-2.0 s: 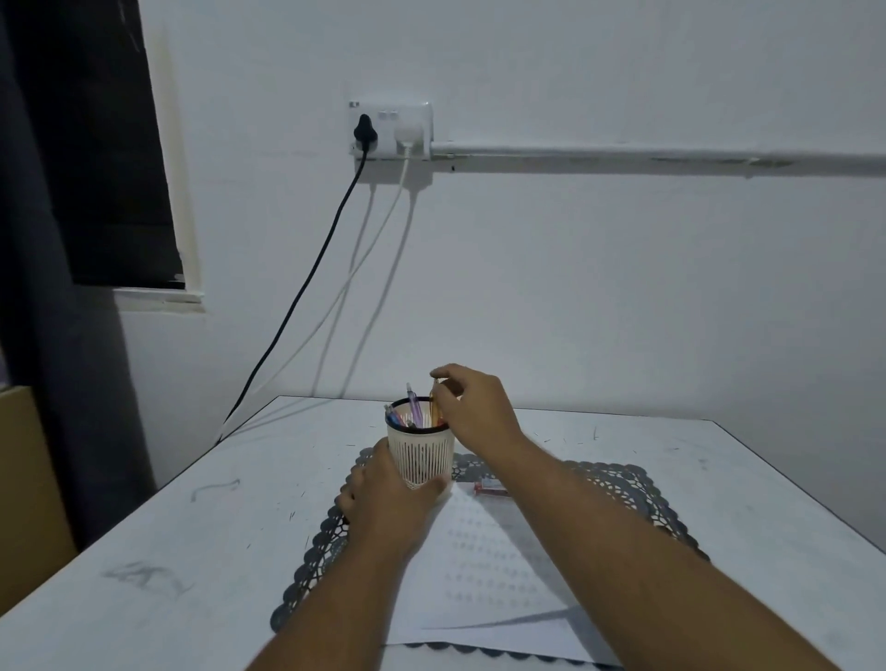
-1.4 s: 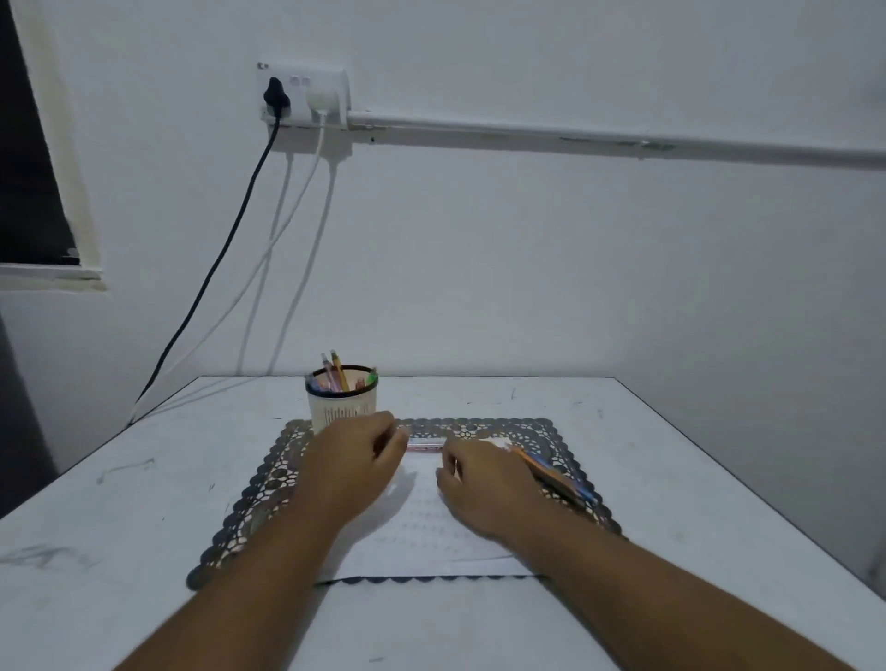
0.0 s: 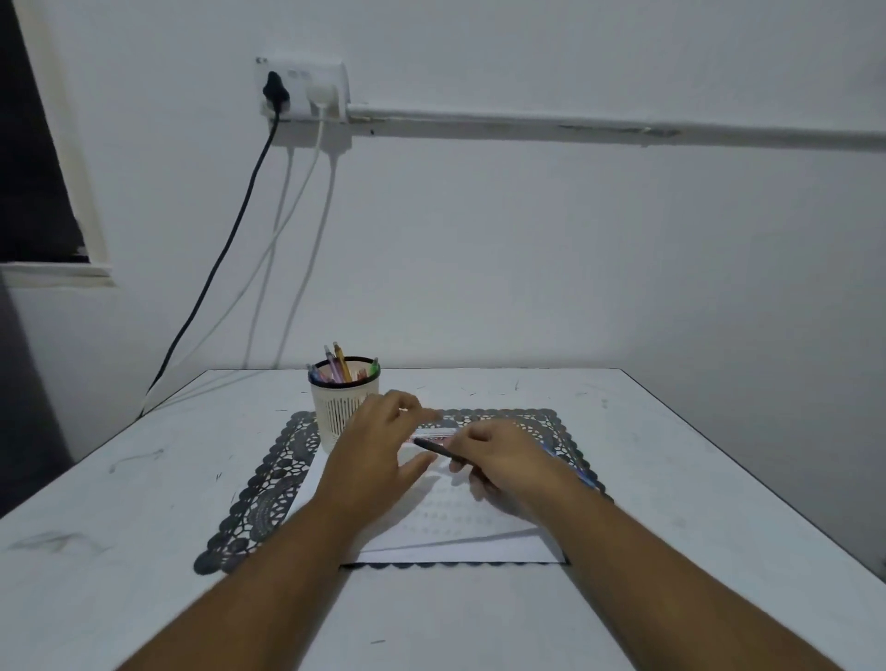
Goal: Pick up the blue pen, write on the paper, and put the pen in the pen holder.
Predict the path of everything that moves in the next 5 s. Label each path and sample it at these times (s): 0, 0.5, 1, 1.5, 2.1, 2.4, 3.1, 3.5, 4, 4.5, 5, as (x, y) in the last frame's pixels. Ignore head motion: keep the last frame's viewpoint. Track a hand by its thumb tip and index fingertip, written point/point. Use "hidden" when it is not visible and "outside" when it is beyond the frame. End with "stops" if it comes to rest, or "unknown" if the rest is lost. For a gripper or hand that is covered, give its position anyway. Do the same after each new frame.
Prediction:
black mechanical pencil: (451, 454) (429, 438) (421, 463) (411, 464) (409, 471) (412, 468) (414, 465) (410, 473) (421, 483) stops
clear lead case with blue cap: (433, 433) (433, 433) (433, 433) (433, 433) (433, 433) (433, 433) (433, 433) (433, 433) (433, 433) (433, 433) (443, 417)
tiny pencil eraser plug: hidden hidden hidden (448, 459) (446, 471) (450, 466) (454, 462) (469, 473) (462, 476) stops
left hand: (432, 455)/(435, 422) (415, 447)/(417, 447) (417, 463)/(423, 462) (407, 464)/(410, 464) (406, 469)/(410, 467) (408, 467)/(413, 465) (407, 465)/(415, 464) (411, 470)/(416, 469) (422, 482)/(430, 477) (419, 459)/(420, 461) (403, 444)/(414, 446)
right hand: (447, 437)/(445, 460) (465, 416)/(457, 424) (452, 458)/(448, 458) (465, 463)/(462, 466) (483, 460)/(470, 460) (460, 464)/(453, 467) (459, 458)/(457, 468) (482, 477)/(484, 484) (488, 459)/(488, 466) (451, 421)/(448, 420) (455, 422)/(455, 423)

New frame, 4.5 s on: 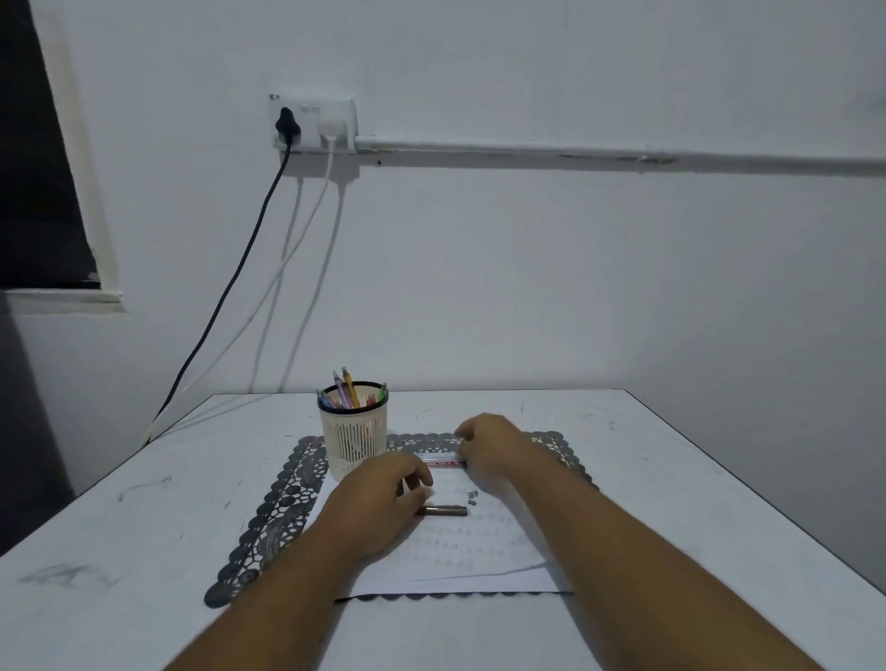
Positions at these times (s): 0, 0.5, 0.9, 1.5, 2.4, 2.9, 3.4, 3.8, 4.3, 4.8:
clear lead case with blue cap: (440, 457) (448, 440) (436, 455) (432, 446) (423, 441) (422, 440) (424, 443) (421, 453) stops
left hand: (429, 485)/(430, 488) (413, 470)/(424, 472) (427, 472)/(432, 443) (419, 461)/(428, 439) (423, 451)/(428, 436) (422, 447)/(428, 436) (422, 450)/(428, 439) (420, 465)/(424, 449) (420, 477)/(420, 460) (418, 475)/(419, 456)
right hand: (460, 445)/(456, 444) (463, 447)/(463, 447) (443, 454)/(443, 452) (444, 435)/(439, 445) (445, 454)/(438, 456) (441, 457)/(430, 457) (442, 462)/(427, 463) (445, 450)/(441, 455) (441, 447)/(453, 458) (448, 443)/(449, 447)

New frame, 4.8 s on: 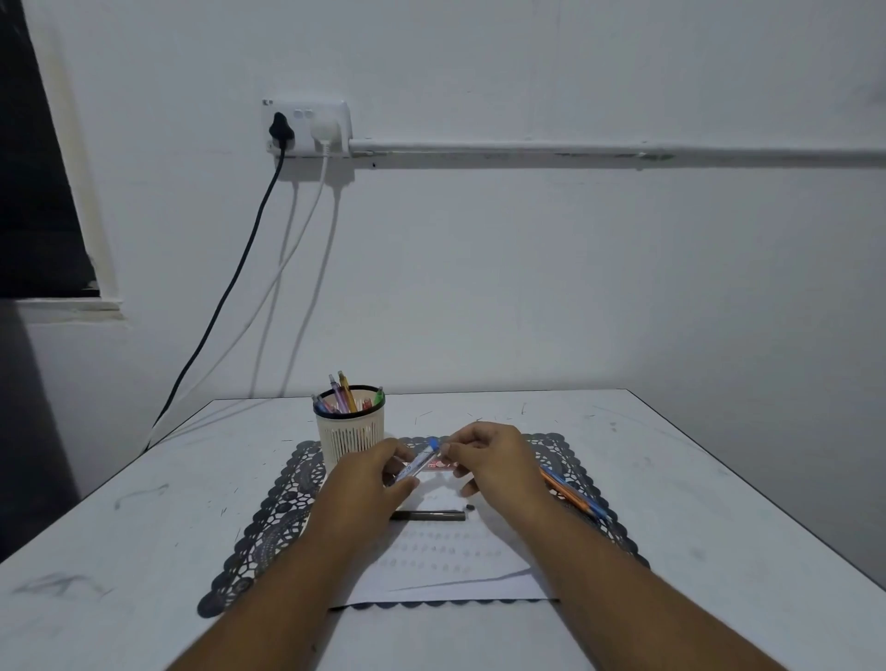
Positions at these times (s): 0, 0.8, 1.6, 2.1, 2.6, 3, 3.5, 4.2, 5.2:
clear lead case with blue cap: (418, 461) (419, 462) (420, 461) (421, 461) (422, 462) (425, 462) (425, 463) (420, 454) (431, 437)
thin pencil lead: hidden hidden hidden hidden hidden hidden hidden (461, 437) (482, 432)
left hand: (414, 480)/(415, 461) (416, 479)/(418, 463) (419, 479)/(420, 463) (419, 478)/(420, 462) (421, 480)/(423, 463) (424, 483)/(425, 467) (423, 481)/(425, 467) (421, 475)/(419, 427) (427, 455)/(438, 415)
right hand: (444, 447)/(445, 451) (445, 443)/(448, 450) (449, 439)/(449, 442) (447, 442)/(450, 431) (447, 443)/(446, 441) (453, 442)/(453, 443) (456, 437)/(456, 437) (464, 437)/(461, 423) (488, 428)/(485, 424)

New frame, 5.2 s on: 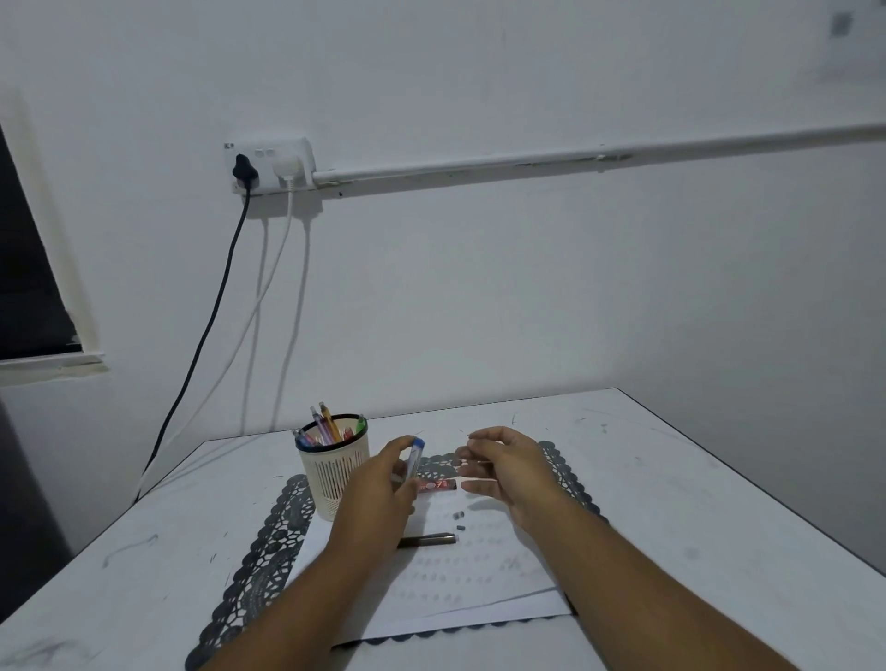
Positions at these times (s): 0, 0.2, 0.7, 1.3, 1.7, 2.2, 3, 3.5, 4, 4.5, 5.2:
black mechanical pencil: (417, 541) (417, 541) (417, 541) (400, 496) (400, 487) (401, 486) (400, 485) (401, 484) (391, 472) (384, 471) (398, 480)
clear lead case with blue cap: (413, 461) (429, 460) (419, 469) (404, 480) stops
tiny pencil eraser plug: (461, 528) (461, 528) (461, 528) (461, 528) (461, 528) (461, 528) (461, 528) (461, 528) (461, 521) (462, 513) (420, 460)
thin pencil lead: (465, 450) (472, 445) (472, 452) (442, 463) (428, 459) (424, 460) (423, 462) hidden hidden hidden hidden
left hand: (412, 479)/(420, 437) (415, 468)/(428, 450) (424, 477)/(439, 471) (404, 499)/(410, 496) (402, 489)/(409, 484) (400, 490)/(408, 481) (397, 490)/(403, 479) (397, 490)/(405, 479) (385, 480)/(394, 476) (381, 477)/(388, 476) (395, 485)/(405, 480)
right hand: (470, 445)/(468, 441) (477, 443)/(475, 440) (479, 451)/(475, 447) (452, 455)/(450, 452) (437, 455)/(436, 450) (427, 458)/(426, 459) (432, 457)/(427, 461) (426, 459)/(419, 464) (444, 465)/(435, 468) (471, 508)/(463, 519) (425, 459)/(420, 456)

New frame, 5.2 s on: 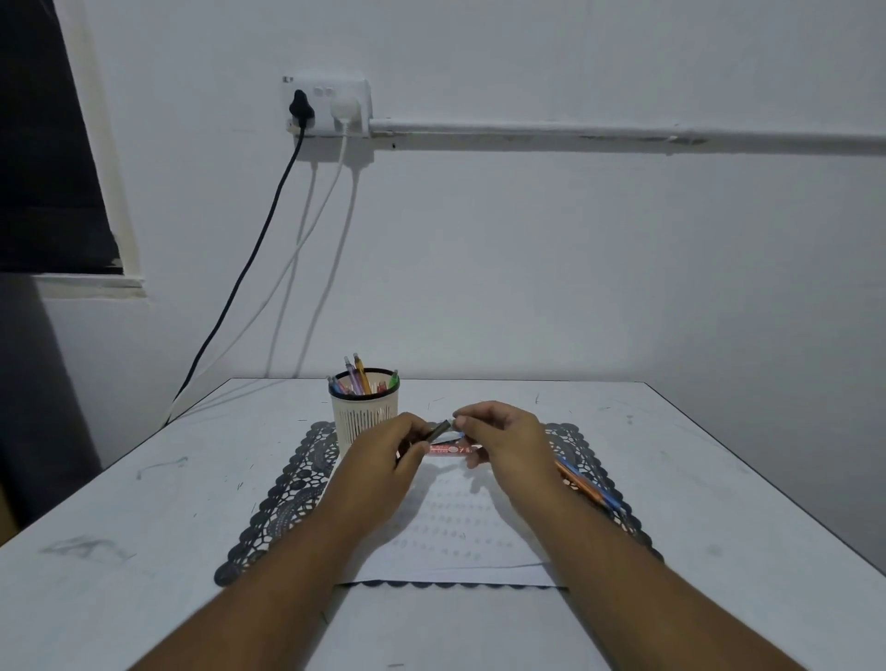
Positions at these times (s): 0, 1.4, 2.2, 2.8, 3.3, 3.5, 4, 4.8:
black mechanical pencil: (426, 439) (427, 438) (418, 461) (420, 455) (423, 454) (423, 453) (428, 443) (477, 432)
small silver pencil cap: (479, 469) (479, 469) (468, 460) (454, 449) (454, 446) (461, 439) (477, 420) (507, 386)
left hand: (425, 443)/(436, 439) (426, 441)/(432, 439) (418, 461)/(420, 463) (417, 456)/(423, 459) (421, 457)/(429, 455) (421, 453)/(430, 449) (420, 449)/(428, 444) (448, 477)/(447, 485)
right hand: (458, 421)/(454, 418) (479, 410)/(472, 388) (473, 456)/(464, 460) (460, 456)/(451, 443) (458, 448)/(456, 435) (454, 440)/(455, 431) (453, 429)/(454, 436) (498, 393)/(478, 407)

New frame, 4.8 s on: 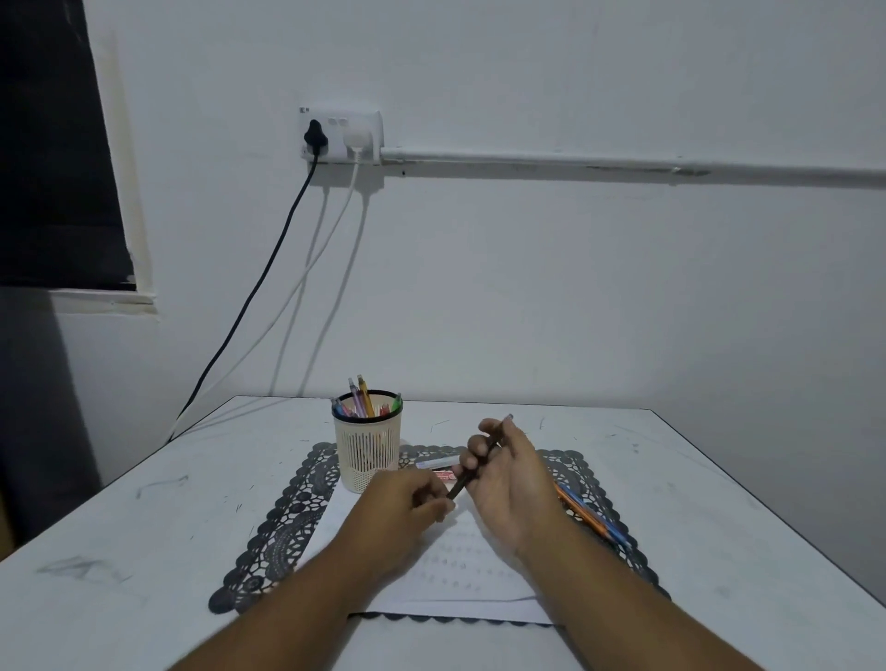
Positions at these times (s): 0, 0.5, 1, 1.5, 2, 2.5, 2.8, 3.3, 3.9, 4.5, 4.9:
black mechanical pencil: (479, 459) (489, 461) (491, 459) (489, 459) (483, 456) (486, 458) (485, 459) (484, 462) (484, 462) (495, 450) (496, 452)
small silver pencil cap: (509, 418) (525, 422) (529, 421) (528, 420) (523, 421) (525, 424) (523, 428) (523, 430) (523, 429) (536, 419) (539, 423)
left hand: (449, 505)/(448, 513) (448, 507)/(450, 515) (444, 505)/(444, 515) (445, 505)/(438, 517) (446, 504)/(439, 502) (447, 506)/(436, 507) (449, 507)/(438, 506) (449, 508)/(438, 506) (451, 510)/(441, 503) (445, 499)/(447, 493) (444, 505)/(445, 495)
right hand: (501, 420)/(481, 433) (518, 422)/(511, 452) (523, 421)/(515, 452) (520, 419)/(512, 450) (517, 419)/(506, 447) (517, 422)/(511, 449) (516, 423)/(513, 450) (517, 424)/(513, 452) (516, 423)/(513, 450) (536, 419)/(519, 437) (533, 420)/(526, 443)

